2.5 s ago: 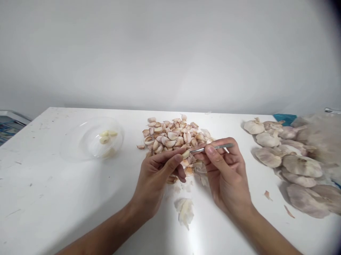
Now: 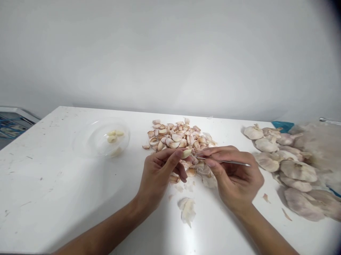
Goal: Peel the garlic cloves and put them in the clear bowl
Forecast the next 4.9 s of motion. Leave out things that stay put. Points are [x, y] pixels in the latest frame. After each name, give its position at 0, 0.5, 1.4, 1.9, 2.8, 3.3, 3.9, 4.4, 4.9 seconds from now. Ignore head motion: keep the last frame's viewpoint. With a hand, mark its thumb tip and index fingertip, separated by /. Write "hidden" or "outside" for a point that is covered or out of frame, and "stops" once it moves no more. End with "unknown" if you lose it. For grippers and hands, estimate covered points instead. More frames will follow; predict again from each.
metal tweezers: [221, 161] [209, 163] [200, 164] [216, 162] [216, 165] [217, 167] [211, 162] [212, 158] [222, 162]
small garlic clove: [186, 153] [187, 153] [179, 148] [180, 146] [183, 150] [184, 150] [187, 153] [186, 153] [184, 152]
left hand: [182, 150]/[188, 158] [182, 151]/[188, 159] [176, 143]/[180, 153] [175, 144]/[179, 152] [182, 148]/[186, 153] [182, 148]/[187, 155] [184, 149]/[190, 158] [183, 148]/[188, 159] [181, 147]/[186, 161]
right hand: [207, 162]/[219, 159] [207, 167]/[214, 164] [205, 170]/[207, 166] [201, 164]/[207, 158] [201, 163]/[207, 158] [202, 164]/[208, 162] [208, 165]/[214, 163] [212, 162]/[219, 161] [206, 161]/[217, 158]

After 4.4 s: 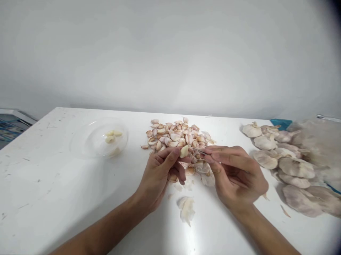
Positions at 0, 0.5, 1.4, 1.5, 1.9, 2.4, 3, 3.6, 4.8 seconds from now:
metal tweezers: [210, 156] [220, 160] [221, 161] [222, 161] [222, 160] [223, 161] [225, 160] [223, 158] [210, 150]
small garlic clove: [184, 152] [182, 151] [185, 152] [185, 153] [187, 154] [187, 154] [188, 156] [188, 156] [98, 119]
left hand: [181, 147]/[186, 158] [179, 146]/[184, 160] [181, 147]/[186, 157] [181, 148]/[188, 156] [183, 150]/[189, 154] [182, 151]/[188, 154] [185, 153]/[191, 155] [184, 152]/[189, 154] [96, 120]/[98, 116]
right hand: [209, 160]/[216, 159] [204, 159]/[214, 156] [205, 160]/[216, 157] [206, 159]/[217, 157] [209, 160]/[220, 156] [207, 160]/[219, 156] [211, 161]/[222, 157] [211, 159]/[221, 157] [203, 158]/[200, 152]

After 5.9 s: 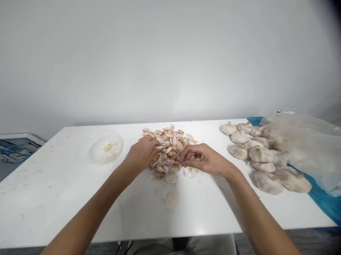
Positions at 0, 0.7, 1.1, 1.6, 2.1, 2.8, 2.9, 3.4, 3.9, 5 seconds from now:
metal tweezers: [188, 156] [184, 160] [184, 144] [186, 149] [184, 149] [184, 149] [186, 147] [196, 140] [186, 148] [185, 145]
pale garlic clove: hidden [163, 145] [164, 146] [165, 148] [164, 150] [167, 153] [168, 153] [169, 153] [162, 144] [166, 148]
left hand: [160, 147]/[159, 148] [160, 141]/[167, 138] [160, 145]/[166, 139] [163, 146]/[167, 142] [164, 145]/[167, 149] [166, 148]/[170, 150] [167, 149]/[172, 151] [167, 150]/[173, 149] [161, 143]/[166, 140] [165, 149]/[169, 144]
right hand: [181, 164]/[181, 163] [180, 168]/[181, 166] [180, 147]/[181, 143] [178, 153]/[177, 150] [178, 152]/[179, 149] [180, 150]/[181, 149] [181, 149]/[183, 147] [192, 139]/[197, 139] [180, 152]/[181, 148] [183, 146]/[187, 144]

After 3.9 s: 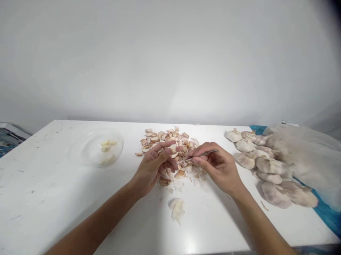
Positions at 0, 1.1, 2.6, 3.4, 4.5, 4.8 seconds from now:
metal tweezers: [201, 155] [201, 152] [200, 155] [192, 161] [205, 155] [202, 159]
pale garlic clove: [173, 149] [178, 153] [175, 150] [175, 153] [173, 150] [175, 152]
left hand: [172, 148]/[175, 144] [177, 155]/[180, 149] [174, 152]/[176, 142] [177, 153]/[177, 147] [173, 150]/[174, 147] [175, 152]/[176, 149]
right hand: [194, 160]/[196, 155] [198, 153]/[204, 151] [192, 158]/[195, 154] [192, 168]/[189, 168] [195, 159]/[198, 154] [192, 162]/[194, 156]

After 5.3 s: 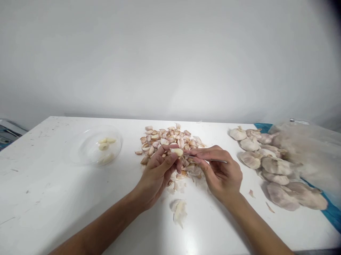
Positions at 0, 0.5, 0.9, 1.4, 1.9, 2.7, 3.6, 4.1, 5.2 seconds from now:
metal tweezers: [207, 159] [201, 161] [207, 153] [196, 161] [210, 160] [199, 163] [208, 159] [198, 162] [210, 159]
pale garlic clove: [177, 152] [180, 155] [182, 157] [172, 147] [177, 154] [180, 157] [177, 154] [179, 158] [179, 155]
left hand: [176, 152]/[178, 149] [179, 154]/[182, 152] [181, 157]/[184, 154] [172, 147]/[174, 142] [176, 149]/[178, 157] [179, 152]/[172, 162] [175, 148]/[172, 159] [178, 151]/[171, 162] [177, 150]/[181, 154]
right hand: [198, 162]/[199, 157] [201, 167]/[200, 163] [208, 160]/[212, 158] [193, 164]/[192, 159] [196, 162]/[203, 159] [201, 168]/[201, 165] [198, 163]/[199, 159] [200, 165]/[198, 164] [197, 162]/[201, 159]

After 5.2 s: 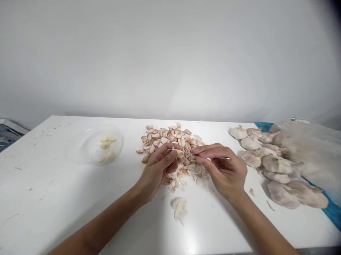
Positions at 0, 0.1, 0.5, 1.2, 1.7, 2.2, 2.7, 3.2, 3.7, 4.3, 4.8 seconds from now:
metal tweezers: [210, 157] [211, 158] [203, 159] [211, 157] [198, 155] [208, 154] [203, 155] [209, 149] [205, 149] [217, 160] [210, 157]
pale garlic clove: [180, 153] [180, 153] [182, 155] [180, 152] [174, 146] [176, 150] [175, 151] [173, 149] [172, 146] [176, 149] [180, 152]
left hand: [178, 149]/[181, 152] [179, 149]/[182, 151] [181, 153]/[183, 152] [178, 150]/[178, 152] [171, 142]/[171, 149] [179, 151]/[179, 151] [179, 150]/[184, 155] [179, 148]/[182, 152] [173, 146]/[179, 140] [180, 150]/[182, 145] [180, 153]/[186, 145]
right hand: [198, 160]/[201, 157] [198, 161]/[203, 156] [205, 163]/[206, 160] [204, 158]/[210, 156] [191, 161]/[193, 156] [199, 158]/[203, 153] [195, 159]/[199, 155] [200, 153]/[206, 147] [197, 151]/[201, 148] [203, 161]/[209, 159] [199, 159]/[202, 155]

